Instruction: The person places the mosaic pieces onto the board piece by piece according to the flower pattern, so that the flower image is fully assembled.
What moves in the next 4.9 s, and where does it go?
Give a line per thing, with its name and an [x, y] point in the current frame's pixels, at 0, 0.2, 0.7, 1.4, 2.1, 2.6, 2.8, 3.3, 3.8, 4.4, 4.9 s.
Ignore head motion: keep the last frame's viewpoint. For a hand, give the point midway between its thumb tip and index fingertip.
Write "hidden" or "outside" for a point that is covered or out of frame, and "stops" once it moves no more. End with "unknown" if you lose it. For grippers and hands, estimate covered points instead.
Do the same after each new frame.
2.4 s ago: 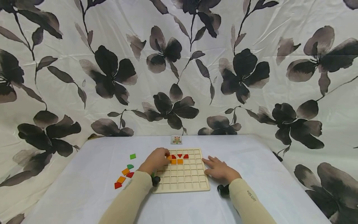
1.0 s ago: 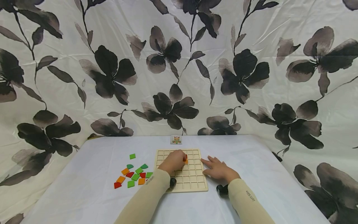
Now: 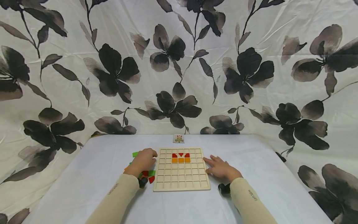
orange square tile: hidden hidden hidden [129, 169] [128, 167] [144, 161] [158, 160] [176, 163] [182, 165] stops
left hand: [152, 158] [146, 160] [137, 166] [123, 170] [123, 168] [141, 162] [154, 161] [172, 163] [177, 163] [175, 165] [156, 160]

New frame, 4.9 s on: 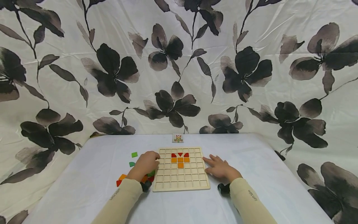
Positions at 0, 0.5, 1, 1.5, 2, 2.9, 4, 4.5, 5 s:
teal quarter-circle tile: [147, 165] [147, 165] [149, 164] [163, 162] [174, 165] stops
teal quarter-circle tile: [132, 164] [132, 164] [132, 164] [132, 164] [132, 164] [132, 164] [132, 164] [135, 163] [153, 160]
left hand: [155, 160] [142, 164] [144, 162] [158, 160] [169, 162] [165, 158] [129, 165] [131, 164] [150, 157]

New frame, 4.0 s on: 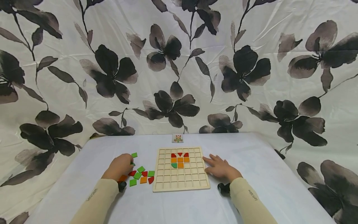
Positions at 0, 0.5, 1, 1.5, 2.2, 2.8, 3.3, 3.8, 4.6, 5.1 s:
teal quarter-circle tile: [133, 164] [135, 164] [152, 160] [176, 161] [188, 165] stops
left hand: [128, 166] [131, 164] [150, 158] [171, 159] [185, 161] [182, 162] [173, 160] [151, 161] [137, 167] [136, 167]

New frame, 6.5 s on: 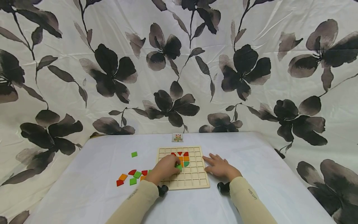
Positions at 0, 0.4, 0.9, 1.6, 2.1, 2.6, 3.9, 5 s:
red quarter-circle tile: [144, 172] [144, 172] [144, 172] [144, 172] [144, 172] [149, 168] [172, 165] [174, 170]
left hand: [175, 168] [177, 169] [176, 172] [146, 167] [139, 172] [146, 167] [170, 165] [170, 168]

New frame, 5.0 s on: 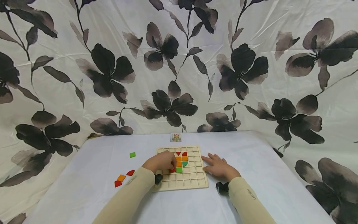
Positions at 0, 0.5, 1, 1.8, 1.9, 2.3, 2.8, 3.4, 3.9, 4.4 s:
red quarter-circle tile: [130, 173] [130, 173] [131, 173] [131, 172] [132, 171] [149, 166] [174, 165] [186, 169] stops
left hand: [168, 168] [168, 169] [144, 163] [127, 172] [128, 170] [146, 163] [170, 163] [182, 166] [182, 169] [175, 168]

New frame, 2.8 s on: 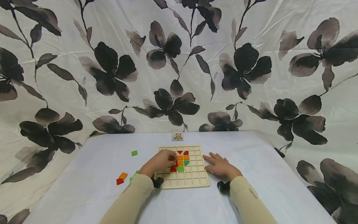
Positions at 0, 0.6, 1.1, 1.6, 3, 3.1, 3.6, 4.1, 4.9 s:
red quarter-circle tile: [176, 164] [188, 168] stops
green square tile: [152, 171] [152, 171] [152, 171] [152, 171] [149, 167] [151, 167] [165, 168] stops
left hand: [171, 162] [183, 165] [184, 168] [177, 166] [145, 168] [148, 167] [161, 168] [164, 170] [150, 160]

